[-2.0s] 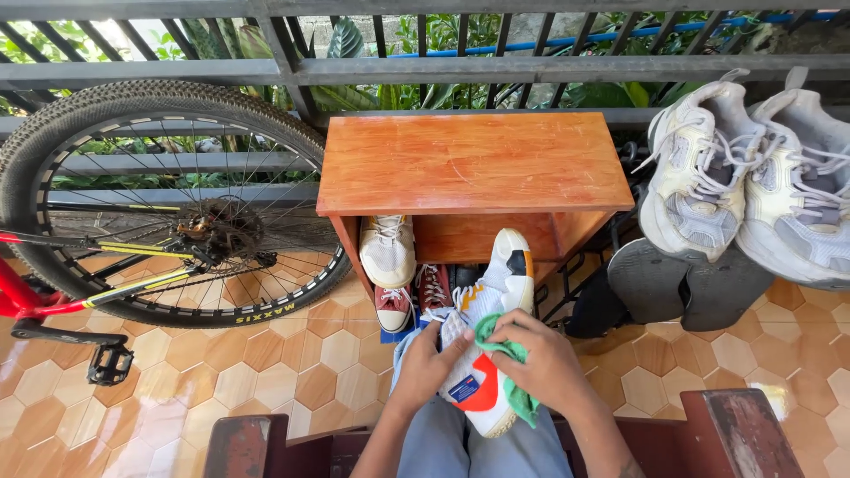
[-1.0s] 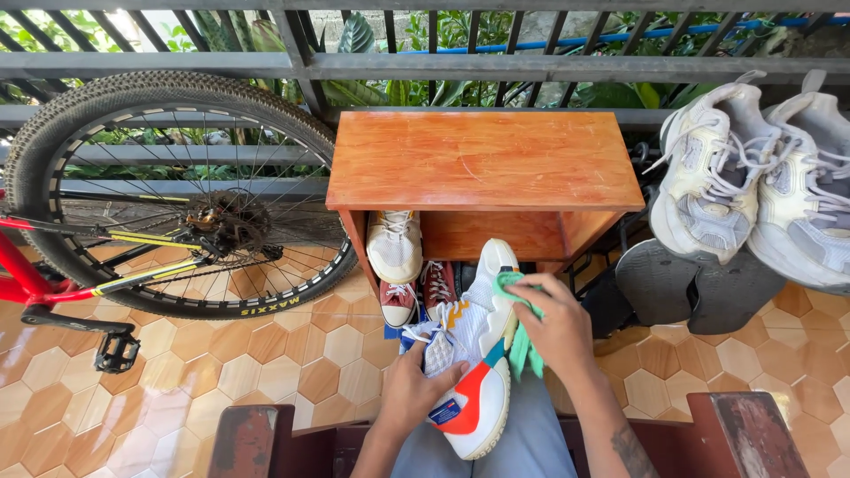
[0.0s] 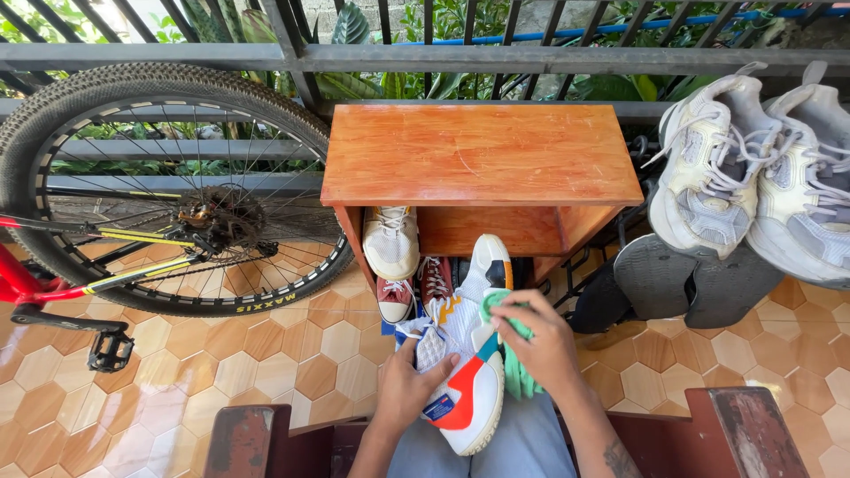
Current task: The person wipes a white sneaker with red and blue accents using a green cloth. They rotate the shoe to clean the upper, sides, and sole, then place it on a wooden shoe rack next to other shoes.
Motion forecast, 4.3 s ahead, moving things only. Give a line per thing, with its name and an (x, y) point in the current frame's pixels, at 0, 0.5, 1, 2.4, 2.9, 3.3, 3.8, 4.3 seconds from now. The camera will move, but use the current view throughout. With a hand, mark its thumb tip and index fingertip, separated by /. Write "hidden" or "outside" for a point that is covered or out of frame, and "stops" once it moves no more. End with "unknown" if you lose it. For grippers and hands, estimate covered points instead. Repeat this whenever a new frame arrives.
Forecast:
green cloth: (514, 345) (512, 330) (517, 344) (510, 326) (507, 331) (510, 322) (513, 340) (517, 334)
right hand: (494, 323)/(492, 307) (501, 300)/(497, 285) (506, 318)/(502, 305) (489, 295)/(486, 286) (486, 308)/(483, 298) (498, 282)/(494, 269) (494, 321)/(489, 310) (506, 301)/(501, 290)

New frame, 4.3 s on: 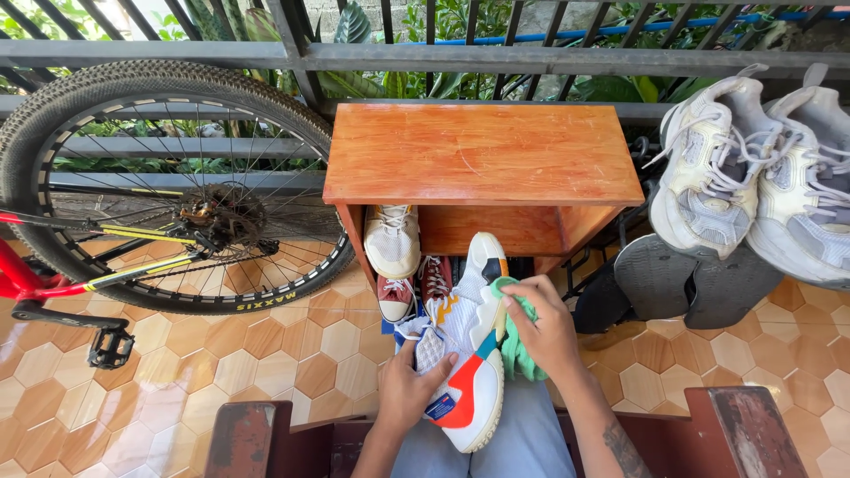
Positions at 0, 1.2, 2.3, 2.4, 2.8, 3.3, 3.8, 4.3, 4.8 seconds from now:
white sneaker with red and blue accents: (465, 339) (463, 337) (472, 339) (473, 340) (474, 342) (474, 335) (494, 301) (504, 335) (493, 334)
green cloth: (518, 332) (509, 353) (525, 335) (520, 327) (523, 312) (529, 314) (563, 277) (569, 259) (549, 254)
left hand: (452, 353)/(430, 346) (452, 350)/(430, 348) (467, 380)/(442, 358) (469, 379)/(449, 353) (471, 387)/(453, 372) (473, 392)/(463, 385) (512, 422)/(488, 410) (447, 292)/(448, 279) (465, 269)/(452, 244)
right hand: (507, 300)/(502, 289) (502, 339)/(496, 333) (516, 302)/(512, 290) (500, 297)/(497, 284) (503, 257)/(508, 245) (507, 265)/(504, 263) (555, 259)/(547, 234) (562, 263)/(539, 238) (540, 258)/(518, 240)

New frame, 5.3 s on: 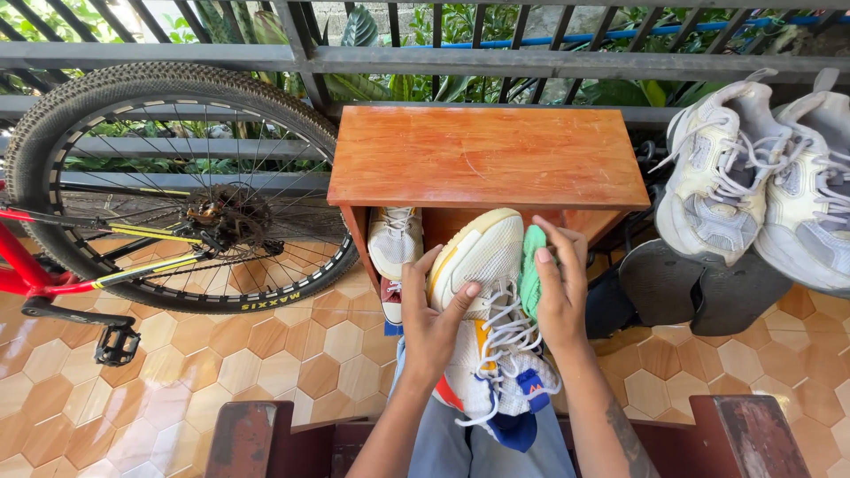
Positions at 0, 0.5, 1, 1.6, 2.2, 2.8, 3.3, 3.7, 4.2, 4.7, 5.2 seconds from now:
white sneaker with red and blue accents: (489, 329) (500, 339) (500, 348) (466, 341) (453, 332) (430, 293) (474, 290) (476, 297) (459, 288) (468, 302) (479, 270)
green cloth: (531, 272) (534, 273) (541, 289) (516, 328) (540, 341) (535, 347) (545, 334) (531, 322) (531, 320) (561, 323) (570, 332)
left hand: (478, 284)/(439, 246) (498, 301)/(463, 261) (477, 303)/(450, 263) (414, 285)/(414, 264) (383, 308)/(400, 311) (377, 316)/(379, 313) (372, 324)/(399, 298) (438, 346)/(436, 333) (437, 343)/(430, 325) (389, 315)/(399, 302) (381, 273)/(378, 283)
right hand: (547, 248)/(539, 216) (514, 260)/(512, 254) (538, 249)/(540, 248) (488, 300)/(493, 302) (548, 290)/(527, 302) (528, 307)/(525, 271) (568, 272)/(557, 270) (538, 254)/(529, 254) (536, 258)/(531, 250) (540, 261)/(551, 264) (572, 257)/(578, 261)

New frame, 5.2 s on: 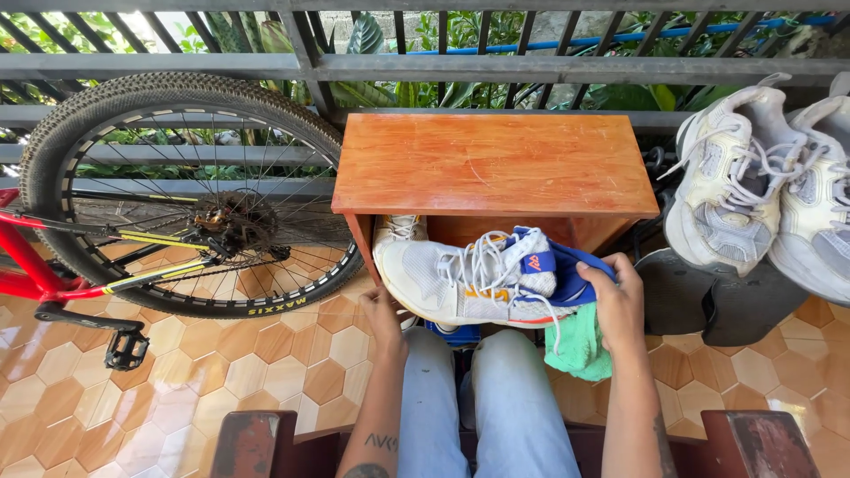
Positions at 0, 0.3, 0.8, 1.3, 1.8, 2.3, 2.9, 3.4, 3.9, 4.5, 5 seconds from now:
white sneaker with red and blue accents: (485, 279) (480, 278) (471, 269) (500, 282) (504, 278) (455, 248) (420, 246) (386, 233) (382, 242) (383, 249) (385, 258)
white sneaker with red and blue accents: (400, 230) (400, 230) (391, 299) (381, 322) (345, 348) (300, 324) (319, 316) (291, 318) (295, 313) (360, 304) (470, 298)
green cloth: (578, 343) (562, 342) (544, 338) (577, 348) (572, 345) (482, 303) (435, 300) (405, 287) (412, 289) (454, 314) (517, 356)
left hand: (385, 281)/(383, 290) (405, 261)/(390, 273) (407, 277)/(410, 285) (408, 372)/(401, 362) (387, 399)/(379, 383) (373, 389)/(362, 367) (391, 390)/(376, 363) (385, 393)/(371, 366) (383, 392)/(369, 365) (418, 403)/(409, 368) (440, 391)/(489, 395)
right hand: (579, 266)/(585, 270) (567, 266)/(576, 270) (560, 265)/(567, 276) (597, 275)/(607, 283) (595, 275)/(606, 284) (509, 250)/(519, 254) (445, 245)/(465, 240) (394, 236)/(398, 234) (403, 235)/(397, 237) (442, 247)/(412, 252) (508, 279)/(485, 252)

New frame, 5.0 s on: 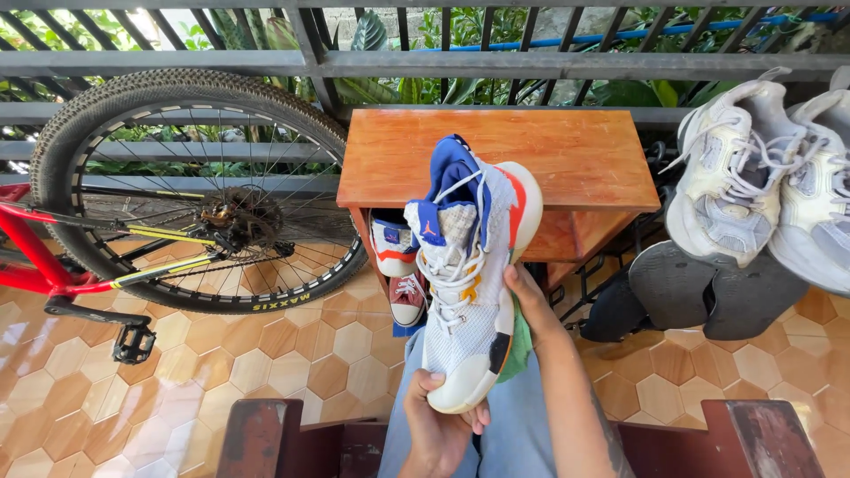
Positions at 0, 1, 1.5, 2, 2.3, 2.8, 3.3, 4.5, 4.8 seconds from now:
white sneaker with red and blue accents: (471, 272) (506, 288) (503, 290) (506, 276) (509, 276) (507, 278) (487, 284) (496, 277) (493, 280)
green cloth: (518, 345) (548, 345) (549, 343) (542, 345) (542, 345) (533, 349) (536, 349) (520, 353) (516, 357)
left hand: (442, 379)/(491, 384) (464, 291)/(450, 291) (412, 263)/(391, 229) (477, 316)/(480, 314) (484, 349)/(472, 340) (504, 256)/(476, 209) (390, 191)/(393, 196) (400, 242)/(447, 260) (417, 286)/(423, 267)
right hand: (509, 269)/(487, 244) (538, 287)/(532, 252) (535, 294)/(528, 251) (540, 290)/(532, 251) (539, 295)/(534, 255) (514, 310)/(526, 260) (513, 306)/(525, 261) (504, 320)/(534, 273) (501, 322)/(539, 271)

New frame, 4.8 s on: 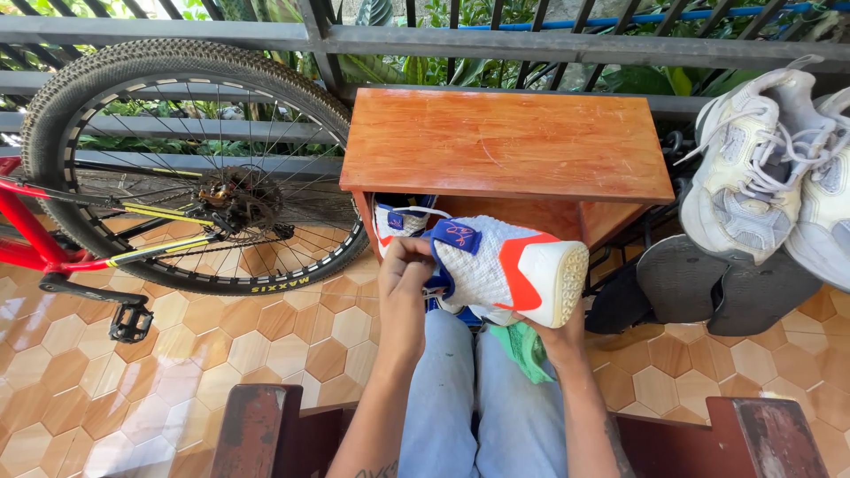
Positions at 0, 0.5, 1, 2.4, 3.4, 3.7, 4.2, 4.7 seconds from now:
white sneaker with red and blue accents: (502, 270) (499, 290) (492, 312) (497, 319) (493, 318) (487, 318) stops
green cloth: (522, 348) (528, 357) hidden (571, 363) (636, 392) (517, 372) (509, 363) (502, 376)
left hand: (425, 273)/(432, 255) (405, 247)/(480, 262) (460, 312)/(475, 280) (442, 302)/(453, 300) (457, 275)/(454, 296) (460, 280)/(452, 298) (459, 288)/(443, 302) (457, 286)/(442, 300)
right hand: (507, 313)/(548, 261) (512, 314)/(549, 254) (521, 341)/(557, 275) (589, 299)/(582, 280) (677, 357)/(689, 350) (507, 363)/(521, 346) (497, 344)/(522, 340) (485, 372)/(484, 357)

